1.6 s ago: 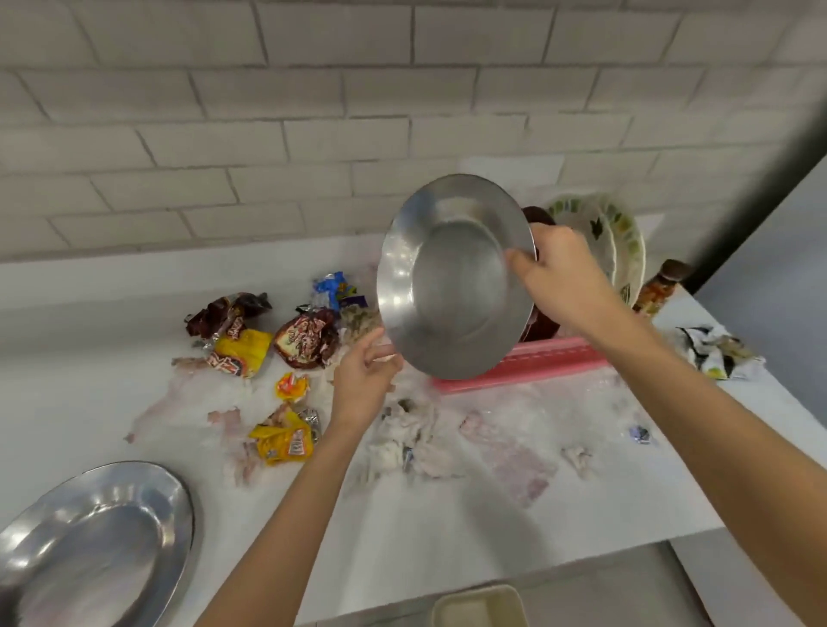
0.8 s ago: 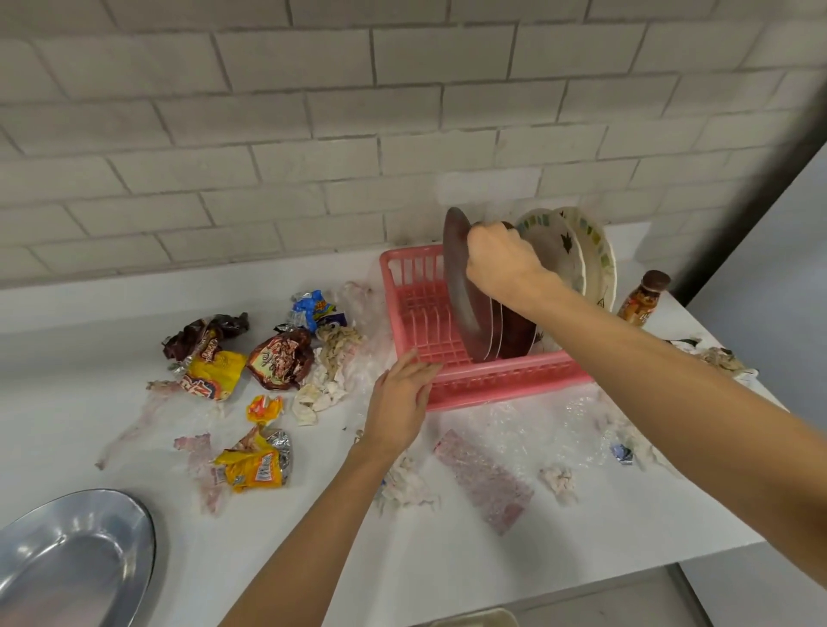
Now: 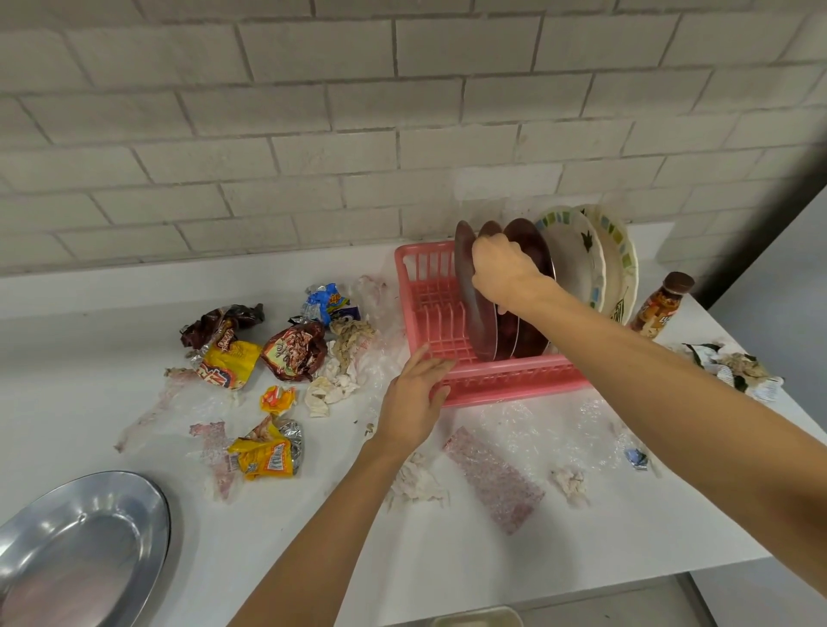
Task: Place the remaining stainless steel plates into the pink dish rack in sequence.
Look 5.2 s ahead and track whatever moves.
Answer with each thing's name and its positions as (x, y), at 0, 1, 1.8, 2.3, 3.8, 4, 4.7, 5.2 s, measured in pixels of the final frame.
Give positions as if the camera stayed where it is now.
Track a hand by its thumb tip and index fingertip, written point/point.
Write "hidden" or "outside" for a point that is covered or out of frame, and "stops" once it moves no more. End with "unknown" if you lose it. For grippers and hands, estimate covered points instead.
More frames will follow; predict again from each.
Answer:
stainless steel plate: (476, 291) (483, 297) (475, 328) stops
stainless steel plate: (75, 562) (75, 562) (75, 562) (74, 584) (287, 424) (353, 376) (469, 246) (469, 283)
left hand: (443, 383)/(453, 357) (449, 388)/(454, 356) (218, 477)/(220, 487) outside (203, 467)/(205, 485) (280, 433)/(289, 432) (445, 374)/(450, 360) (443, 370)/(449, 361)
right hand: (487, 267)/(486, 253) (493, 252)/(495, 235) (285, 471)/(308, 478) (148, 567)/(163, 549) (339, 402)/(329, 408) (403, 353)/(398, 363) (515, 207)/(509, 210) (481, 242)/(479, 234)

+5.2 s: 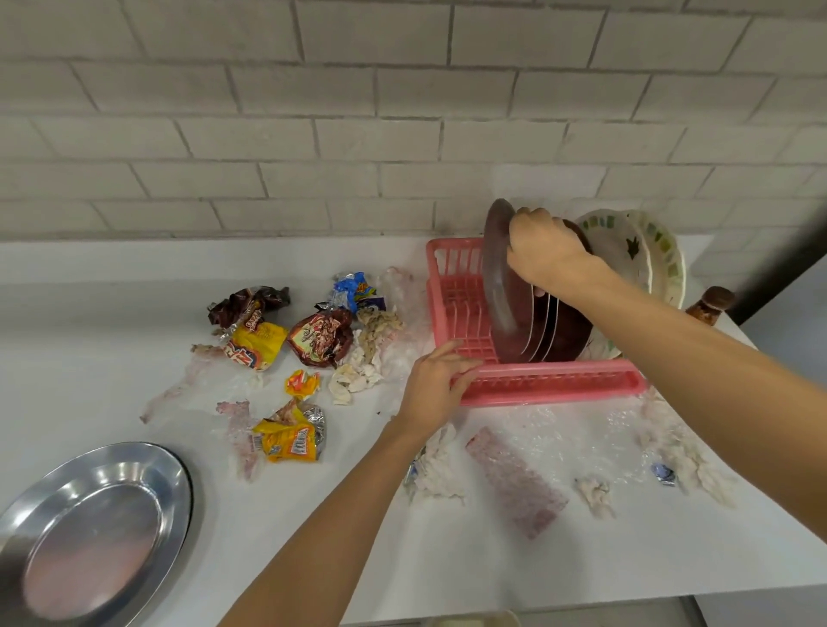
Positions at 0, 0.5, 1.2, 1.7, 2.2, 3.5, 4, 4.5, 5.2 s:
stainless steel plate: (508, 282) (495, 293) (497, 293) (499, 293) (503, 293) (510, 324) stops
stainless steel plate: (90, 539) (90, 539) (90, 539) (90, 539) (90, 539) (77, 556) (55, 566) (120, 508) (445, 259)
left hand: (474, 368)/(480, 359) (475, 368)/(481, 358) (473, 369)/(479, 358) (472, 370)/(480, 358) (472, 370)/(483, 357) outside outside (6, 561)/(16, 588) (405, 400)/(405, 371)
right hand: (527, 240)/(524, 233) (516, 261)/(514, 243) (524, 271)/(519, 249) (522, 279)/(526, 252) (526, 264)/(535, 244) (172, 541)/(193, 525) (180, 537)/(203, 527) (220, 480)/(204, 476) (506, 238)/(500, 251)

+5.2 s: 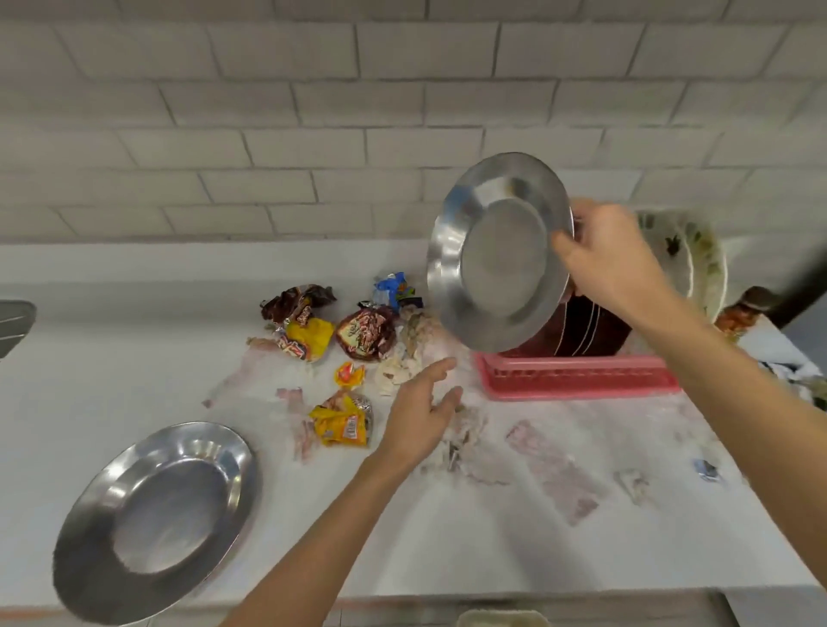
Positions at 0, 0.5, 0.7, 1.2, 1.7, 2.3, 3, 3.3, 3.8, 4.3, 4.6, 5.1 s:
stainless steel plate: (500, 252) (547, 254) (543, 269) (532, 287) (533, 285) (521, 288) (525, 291) (524, 290) (526, 297) stops
stainless steel plate: (155, 521) (155, 521) (155, 521) (155, 521) (155, 521) (155, 521) (155, 521) (155, 521) (155, 521) (155, 521) (155, 521) (165, 469)
left hand: (455, 386)/(453, 360) (516, 365)/(528, 353) (514, 364)/(528, 353) (514, 363)/(523, 352) (513, 363)/(524, 351) (513, 362)/(522, 351) (511, 364)/(523, 350) (510, 365)/(521, 350) (465, 373)/(478, 370) (158, 507)/(167, 501) (59, 571)/(45, 551) (80, 541)/(72, 512)
right hand: (560, 232)/(552, 244) (587, 225)/(587, 234) (570, 238)/(581, 247) (544, 254)/(547, 246) (550, 246)/(549, 239) (537, 251)/(534, 238) (549, 251)/(545, 237) (545, 250)/(549, 238) (481, 314)/(483, 327) (303, 464)/(319, 484) (257, 491)/(263, 486) (246, 436)/(253, 438)

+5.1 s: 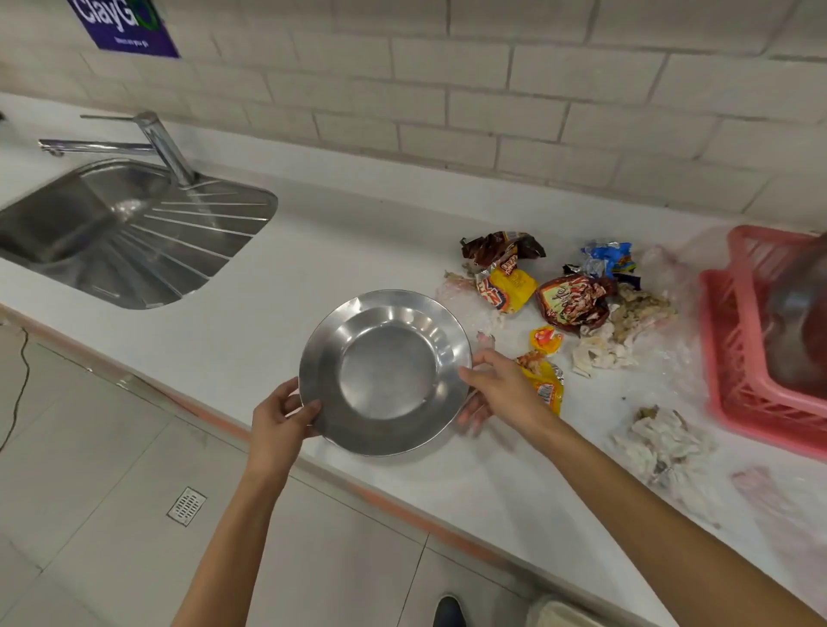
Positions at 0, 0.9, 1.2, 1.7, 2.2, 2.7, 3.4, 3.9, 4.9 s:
stainless steel plate: (385, 372) outside outside outside outside (824, 301) (822, 306) outside outside
pink dish rack: (770, 345) (770, 345) (770, 345) (770, 345) (770, 345) (770, 345) (770, 345) (770, 345) outside
left hand: (315, 405)/(311, 379) (709, 351)/(701, 330) (796, 366)/(822, 343) (807, 404)/(826, 393) (810, 405)/(825, 392) (805, 404)/(822, 391) (781, 406)/(806, 412) (774, 407)/(812, 410) (812, 395)/(794, 325)
right hand: (457, 369)/(460, 373) outside outside outside outside outside outside outside outside

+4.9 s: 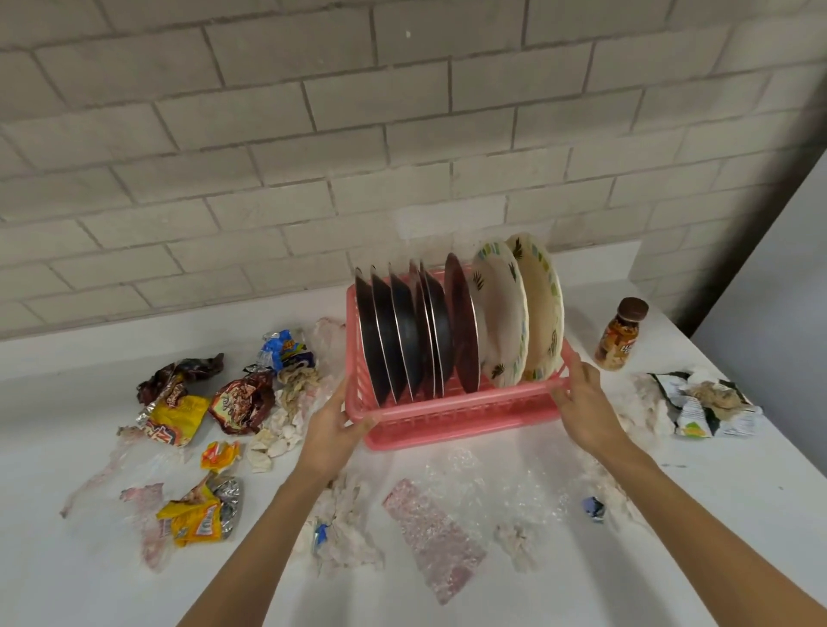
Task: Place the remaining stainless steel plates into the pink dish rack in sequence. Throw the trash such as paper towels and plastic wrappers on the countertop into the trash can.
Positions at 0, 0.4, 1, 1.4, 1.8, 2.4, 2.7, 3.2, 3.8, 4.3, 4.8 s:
pink dish rack: (459, 365) (462, 357) (466, 364) (464, 360) (464, 358) (469, 351) stops
crumpled white paper towel: hidden hidden hidden hidden hidden (359, 565) (367, 607) (380, 600) (371, 611) (395, 607) outside
crumpled white paper towel: hidden hidden hidden hidden hidden (271, 564) (271, 564) (273, 562) (283, 530) (267, 532) (302, 600)
left hand: (380, 416)/(354, 367) (378, 407)/(361, 359) (375, 423)/(346, 386) (403, 445)/(390, 418) (399, 445)/(389, 423) (363, 603)/(370, 592) (362, 611)/(360, 605) (274, 580)/(281, 538) (290, 550)/(290, 497) (268, 546)/(262, 527) (308, 609)/(304, 588)
right hand: (555, 380)/(562, 338) (556, 371)/(568, 338) (573, 372)/(576, 360) (563, 402)/(553, 396) (572, 400)/(570, 391) (440, 611)/(418, 604) (359, 624)/(348, 566) (393, 613)/(345, 592) (353, 604)/(333, 585) (369, 592)/(357, 593) outside

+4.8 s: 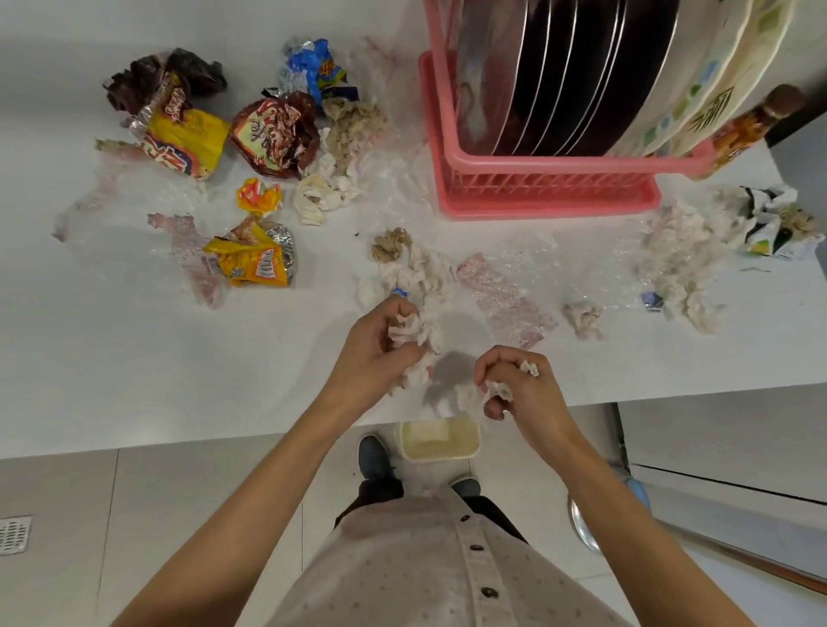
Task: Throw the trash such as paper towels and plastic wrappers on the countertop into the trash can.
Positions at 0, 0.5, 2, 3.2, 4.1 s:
crumpled white paper towel: (498, 389) (553, 463) (485, 481) (440, 428) (440, 428)
crumpled white paper towel: (412, 339) (487, 450) (434, 471) (427, 433) (427, 433)
left hand: (428, 345)/(419, 329) (522, 458)/(529, 454) (453, 474)/(445, 475) (433, 438)/(437, 435) (433, 433)/(436, 432)
right hand: (489, 378)/(479, 386) (539, 472)/(537, 470) (477, 483)/(478, 475) (431, 479)/(431, 476) (432, 482)/(441, 480)

